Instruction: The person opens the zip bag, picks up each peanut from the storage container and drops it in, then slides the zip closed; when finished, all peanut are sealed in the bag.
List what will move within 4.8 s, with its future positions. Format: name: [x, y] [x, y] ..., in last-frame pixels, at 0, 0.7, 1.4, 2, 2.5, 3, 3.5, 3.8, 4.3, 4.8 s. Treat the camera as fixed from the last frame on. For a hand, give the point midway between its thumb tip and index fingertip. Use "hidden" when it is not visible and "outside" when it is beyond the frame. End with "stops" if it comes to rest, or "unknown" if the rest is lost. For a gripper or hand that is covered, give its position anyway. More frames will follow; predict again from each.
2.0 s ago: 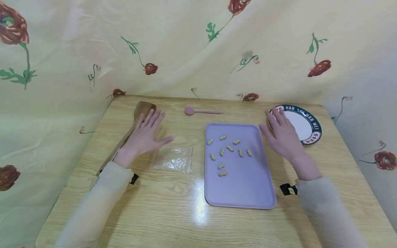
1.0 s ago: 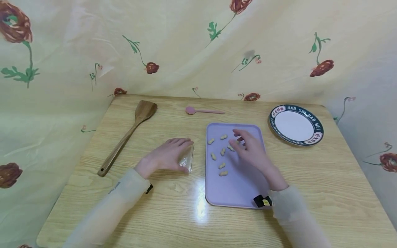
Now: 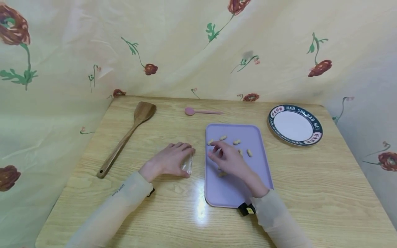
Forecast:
clear plastic zip bag: [185, 162] [186, 165] [187, 165] [194, 157] [207, 151] [209, 151] [211, 151] [210, 150] [209, 149] [208, 147]
left hand: [199, 164] [200, 167] [200, 165] [208, 156] [219, 150] [224, 151] [225, 150] [222, 147] [212, 134] [212, 136]

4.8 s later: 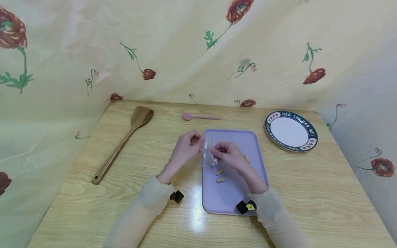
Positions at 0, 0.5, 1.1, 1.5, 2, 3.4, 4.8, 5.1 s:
left hand: [210, 141] [216, 147] [216, 148] [214, 149] [212, 152] [212, 152] [208, 153] [206, 154]

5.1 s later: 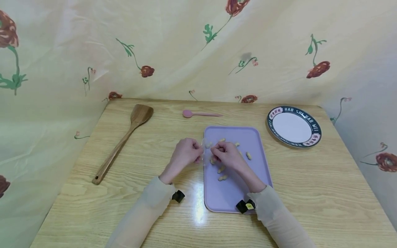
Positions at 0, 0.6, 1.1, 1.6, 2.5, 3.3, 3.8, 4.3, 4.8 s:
left hand: [207, 152] [202, 155] [199, 156] [198, 154] [201, 150] [214, 151] [214, 153] stops

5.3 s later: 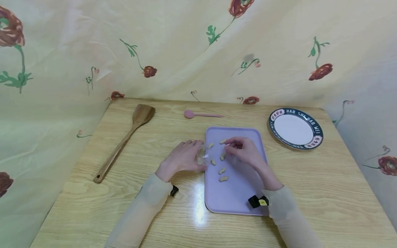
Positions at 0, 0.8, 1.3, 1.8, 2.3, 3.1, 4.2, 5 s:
peanut in shell: [250, 157] [250, 157] [249, 156] [248, 156] [236, 148] [210, 152] hidden hidden
right hand: [232, 146] [255, 152] [255, 157] [253, 158] [241, 151] [215, 153] [213, 155] [236, 141]

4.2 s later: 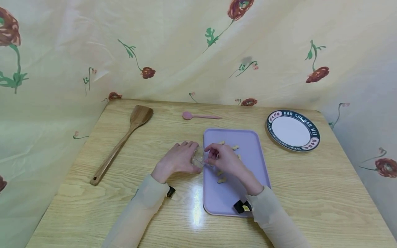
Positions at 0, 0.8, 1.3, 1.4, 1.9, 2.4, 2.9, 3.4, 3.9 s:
peanut in shell: [235, 147] [235, 147] [235, 147] [235, 147] [235, 147] [235, 146] [231, 143] [213, 149] [204, 158]
right hand: [211, 157] [234, 142] [244, 143] [245, 144] [244, 148] [244, 147] [240, 144] [222, 149] [213, 157]

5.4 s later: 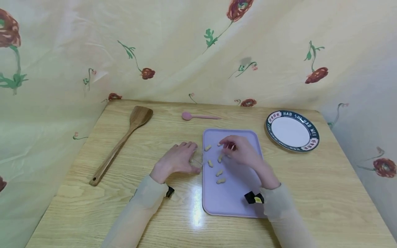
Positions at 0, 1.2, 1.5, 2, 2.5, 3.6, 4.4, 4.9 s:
peanut in shell: hidden [238, 159] [239, 159] [237, 155] [220, 149] [202, 159] hidden hidden
right hand: [227, 148] [244, 160] [244, 159] [243, 156] [226, 150] [209, 159] [211, 158] [226, 148]

